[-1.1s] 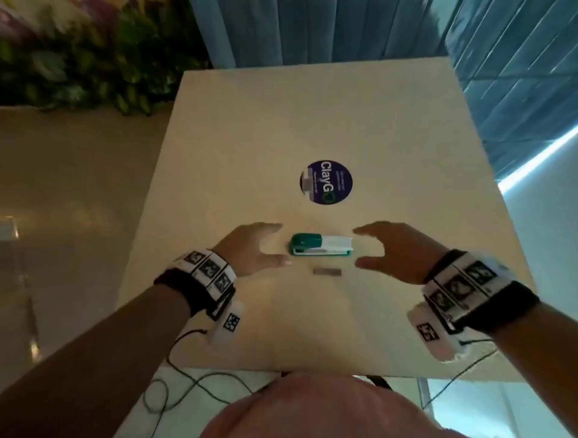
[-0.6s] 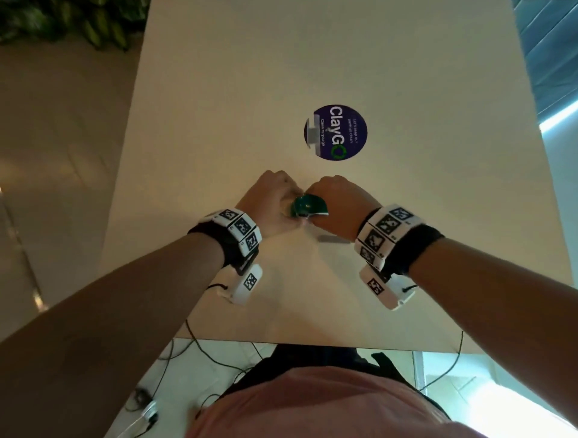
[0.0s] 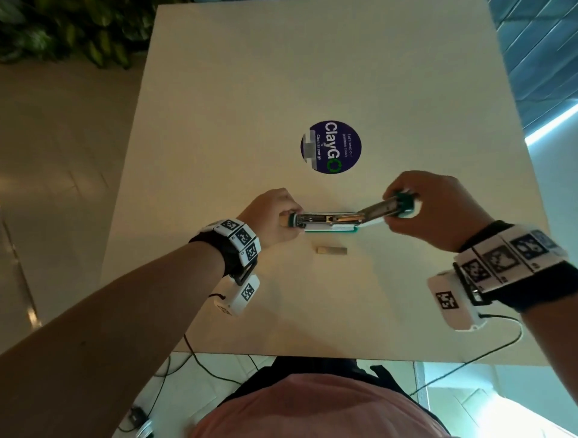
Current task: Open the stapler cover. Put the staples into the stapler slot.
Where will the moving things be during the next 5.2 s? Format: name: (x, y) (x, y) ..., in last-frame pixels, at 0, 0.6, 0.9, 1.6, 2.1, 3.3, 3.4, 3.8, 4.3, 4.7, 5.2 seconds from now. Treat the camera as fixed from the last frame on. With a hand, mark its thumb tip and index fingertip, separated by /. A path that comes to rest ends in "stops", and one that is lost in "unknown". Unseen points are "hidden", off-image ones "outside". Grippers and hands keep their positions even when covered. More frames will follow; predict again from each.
green and white stapler: (336, 219) (348, 221) (348, 221) (335, 221) (335, 222) (328, 224) (328, 224) (327, 224) (321, 223) (327, 221) (325, 222)
strip of metal staples: (331, 250) (331, 250) (331, 250) (329, 218) (327, 218) (321, 217) (321, 217) (321, 217) (317, 218) (323, 217) (322, 216)
right hand: (389, 222)/(387, 204) (397, 234)/(397, 204) (325, 271)/(326, 245) (318, 220)/(319, 216) (314, 218)/(311, 214) (320, 208)/(314, 211) (319, 208)/(314, 210) (318, 209)/(315, 212) (318, 212)/(310, 214) (323, 225)/(314, 216) (321, 218)/(312, 213)

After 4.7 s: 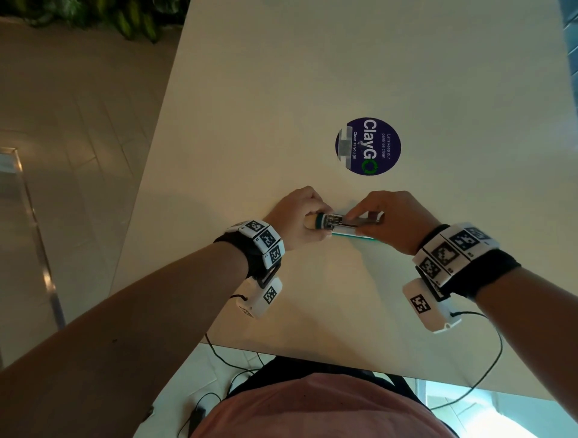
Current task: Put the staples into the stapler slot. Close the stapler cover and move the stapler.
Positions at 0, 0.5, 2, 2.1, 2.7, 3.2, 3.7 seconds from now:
green and white stapler: (359, 226) (357, 226) (365, 227) (370, 227) (379, 228) (348, 221) (346, 221)
right hand: (355, 230)/(346, 219) (355, 223)/(345, 216) (354, 231)/(348, 217) (359, 238)/(356, 207) (443, 248)/(444, 229) (357, 230)/(345, 207) (360, 236)/(357, 218)

